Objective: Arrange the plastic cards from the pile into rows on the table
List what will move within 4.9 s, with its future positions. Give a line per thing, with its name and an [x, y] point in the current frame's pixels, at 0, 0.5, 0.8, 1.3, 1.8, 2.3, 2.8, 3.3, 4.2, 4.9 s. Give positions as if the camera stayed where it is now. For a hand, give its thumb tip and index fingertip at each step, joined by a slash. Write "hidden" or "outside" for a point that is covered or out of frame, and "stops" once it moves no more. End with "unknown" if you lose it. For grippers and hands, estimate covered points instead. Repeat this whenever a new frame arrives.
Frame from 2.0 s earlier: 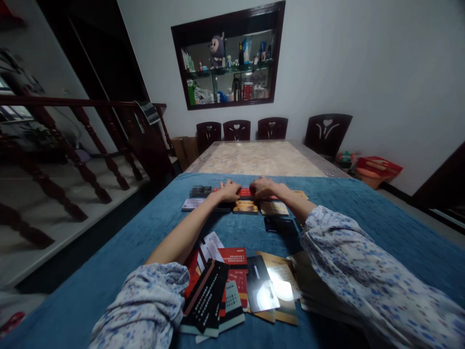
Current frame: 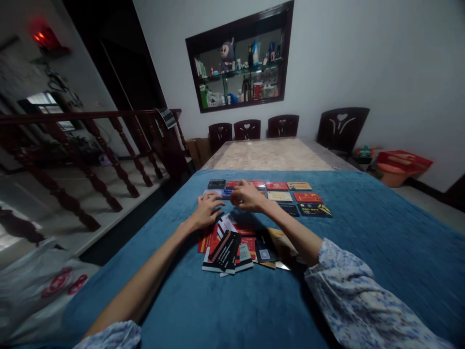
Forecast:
plastic card with dark stripe: [227, 224] [227, 224] hidden hidden hidden [228, 219] [229, 220] [229, 219] [226, 219] [224, 214]
left hand: [220, 211]/[225, 208] [217, 232]/[219, 226] [222, 254]/[221, 229] [223, 240]/[227, 237] [222, 242]/[236, 231] [223, 233]/[233, 223] [221, 233]/[231, 224] [221, 231]/[229, 226] [217, 219]/[221, 220] [213, 216]/[221, 211]
right hand: [236, 203]/[232, 204] [227, 235]/[223, 227] [228, 246]/[223, 233] [228, 228]/[228, 219] [233, 225]/[235, 222] [234, 240]/[234, 225] [230, 238]/[233, 225] [234, 233]/[232, 221] [237, 219]/[234, 220] [238, 213]/[230, 205]

